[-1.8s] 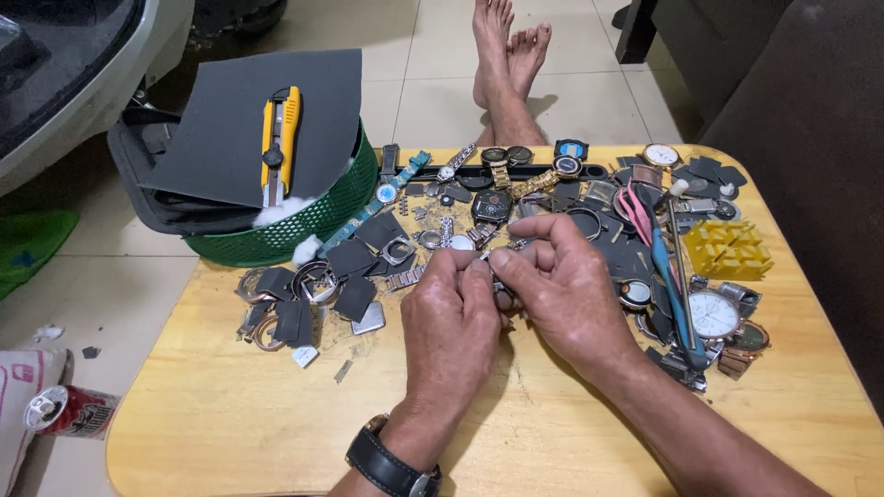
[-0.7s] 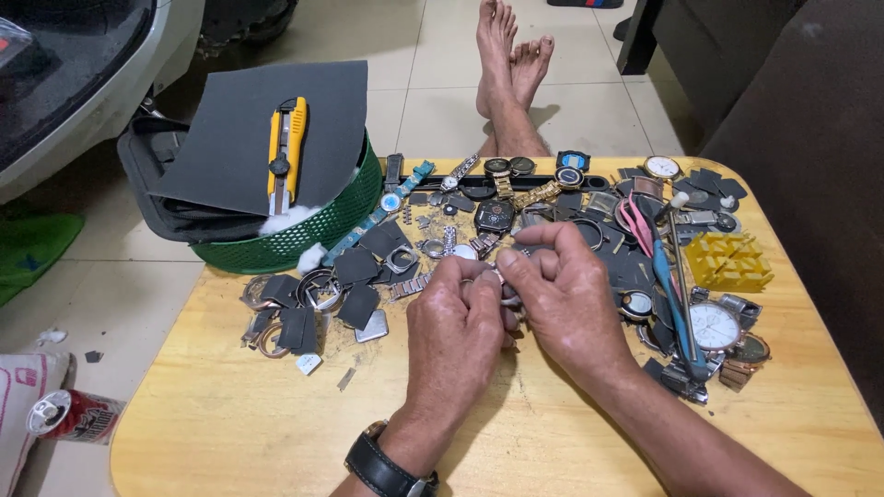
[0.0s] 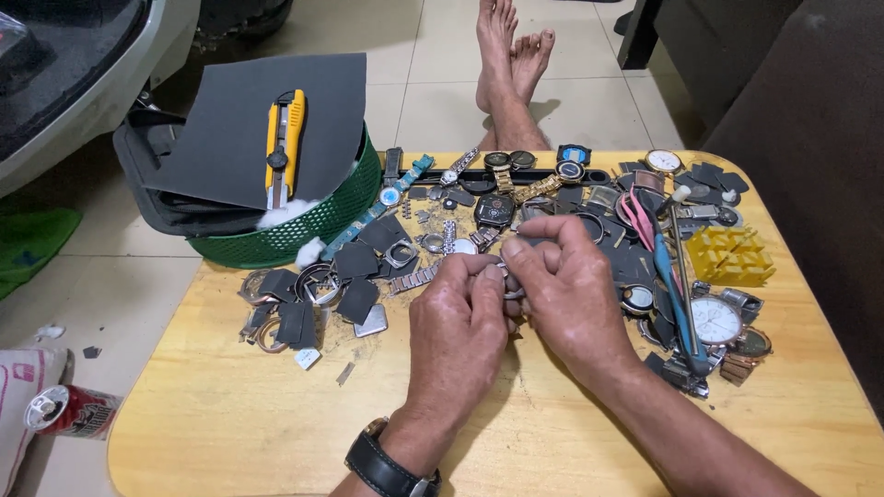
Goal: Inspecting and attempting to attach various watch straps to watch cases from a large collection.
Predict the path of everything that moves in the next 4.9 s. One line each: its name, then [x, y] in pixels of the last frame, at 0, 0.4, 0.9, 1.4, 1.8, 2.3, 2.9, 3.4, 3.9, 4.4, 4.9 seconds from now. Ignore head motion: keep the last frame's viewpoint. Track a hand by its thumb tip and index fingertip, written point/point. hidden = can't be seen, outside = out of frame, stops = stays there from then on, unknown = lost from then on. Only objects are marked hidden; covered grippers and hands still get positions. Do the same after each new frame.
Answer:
silver watch case with metal band: [508, 282] [501, 281] [506, 279] [490, 273] [504, 280] [497, 281] [496, 278] [506, 278] [496, 280] [508, 282] [504, 283]
left hand: [498, 279]/[503, 271] [492, 275]/[496, 273] [497, 279]/[499, 284] [479, 271]/[489, 258] [491, 277]/[495, 281] [486, 274]/[498, 265] [484, 275]/[492, 270] [493, 281]/[497, 258] [484, 273]/[491, 258] [495, 280]/[504, 271] [493, 276]/[501, 270]
right hand: [512, 250]/[520, 230] [505, 266]/[515, 232] [509, 252]/[517, 231] [503, 266]/[507, 238] [509, 253]/[518, 232] [500, 271]/[506, 238] [504, 260]/[512, 235] [510, 244]/[520, 226] [503, 269]/[519, 232] [504, 246]/[513, 229] [505, 261]/[515, 235]

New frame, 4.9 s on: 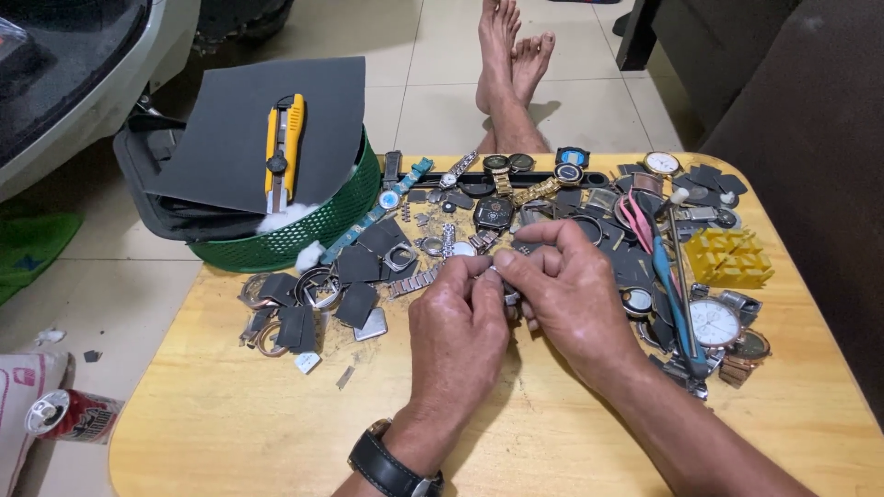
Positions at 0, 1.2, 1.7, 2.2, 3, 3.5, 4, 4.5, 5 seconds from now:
small folded dark sandpaper piece: hidden [518, 265] [523, 247] [529, 246] hidden hidden hidden hidden [525, 247]

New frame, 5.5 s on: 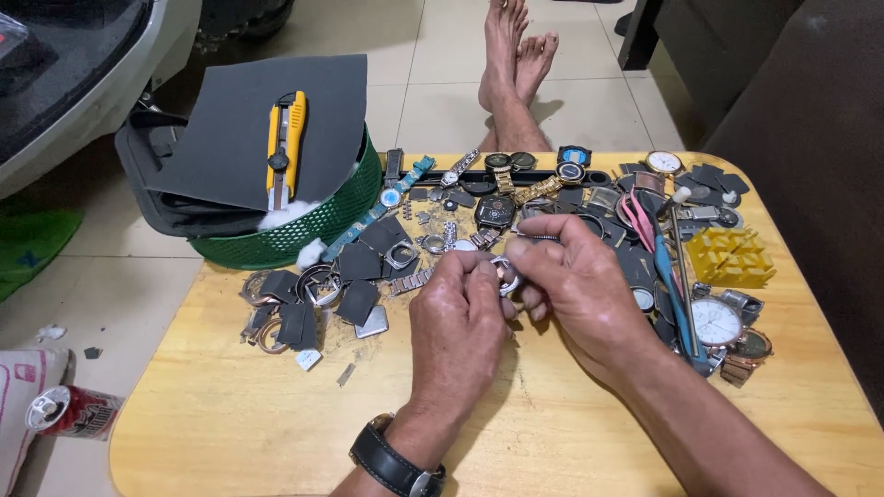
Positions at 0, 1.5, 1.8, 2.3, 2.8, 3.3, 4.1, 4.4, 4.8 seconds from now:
left hand: [491, 271]/[501, 268] [495, 277]/[505, 266] [494, 277]/[502, 276] [480, 266]/[484, 264] [493, 273]/[492, 268] [486, 272]/[487, 255] [482, 272]/[491, 254] [495, 279]/[506, 262] [494, 281]/[503, 269]
right hand: [517, 252]/[516, 229] [518, 251]/[523, 232] [514, 250]/[522, 236] [503, 273]/[511, 237] [511, 252]/[520, 231] [503, 267]/[517, 233] [506, 265]/[517, 237] [513, 253]/[525, 229] [516, 249]/[523, 234]

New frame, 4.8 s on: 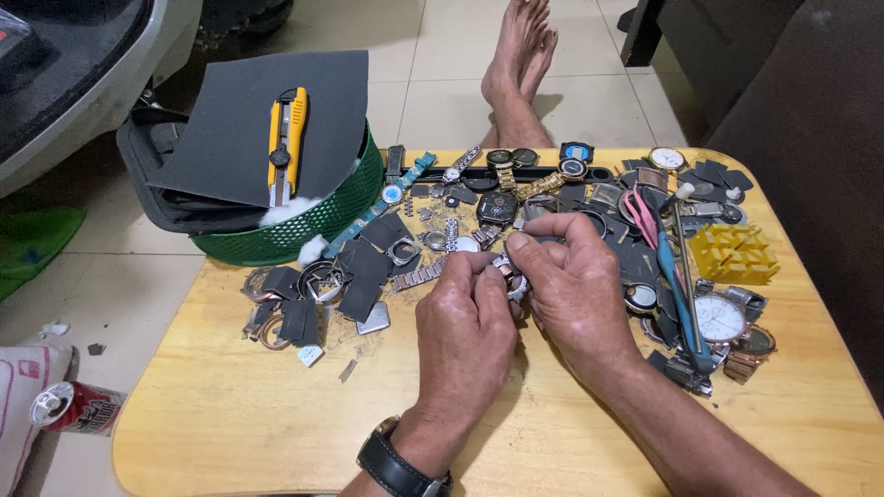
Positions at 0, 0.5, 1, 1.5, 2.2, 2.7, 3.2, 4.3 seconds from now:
left hand: [494, 278]/[503, 267] [488, 269]/[493, 258] [499, 277]/[507, 267] [500, 273]/[503, 267] [457, 194]/[457, 191] [410, 186]/[411, 189] [417, 196]/[413, 188] [470, 207]/[453, 202]

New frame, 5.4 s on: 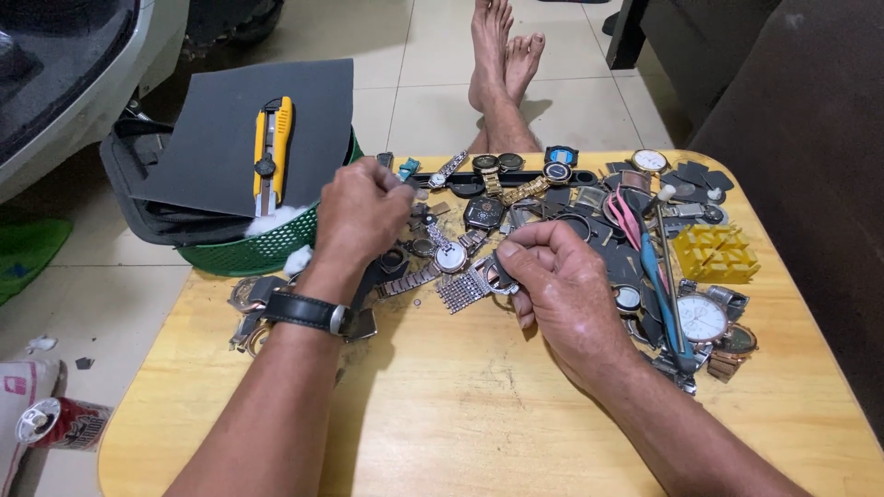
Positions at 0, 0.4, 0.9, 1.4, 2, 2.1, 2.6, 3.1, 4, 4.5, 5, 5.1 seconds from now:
left hand: [395, 197]/[400, 194] [387, 206]/[396, 201] [393, 209]/[398, 193] [401, 205]/[401, 194] [407, 212]/[421, 200] [405, 210]/[418, 203] [408, 209]/[422, 203] [409, 206]/[417, 200] [420, 206]/[421, 198] [413, 215]/[415, 197] [406, 194]/[409, 183] [407, 187]/[406, 173]

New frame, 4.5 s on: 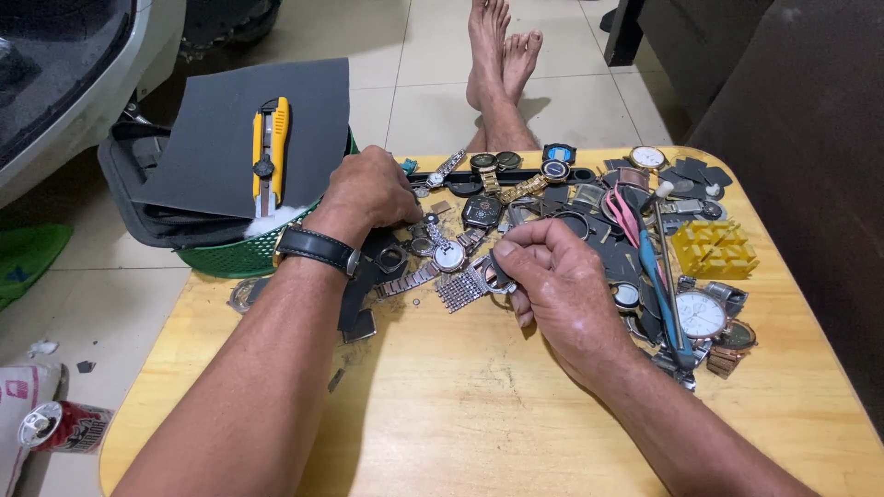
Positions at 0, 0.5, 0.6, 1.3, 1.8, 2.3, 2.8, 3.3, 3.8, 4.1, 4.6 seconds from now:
left hand: [410, 216]/[412, 198] [402, 195]/[405, 184] [403, 188]/[402, 174] [192, 233]/[203, 202] [206, 242]/[229, 228] [294, 184]/[303, 176] [476, 265]/[488, 268] [462, 259]/[474, 257] [458, 254]/[473, 256] stops
right hand: [504, 247]/[510, 244] [502, 249]/[507, 245] [501, 248]/[506, 244] [497, 252]/[498, 245] [498, 252]/[499, 246] [505, 250]/[506, 241] [504, 245]/[512, 234] [485, 246]/[497, 223] [491, 242]/[499, 224] [494, 242]/[502, 223] [486, 248]/[498, 225]

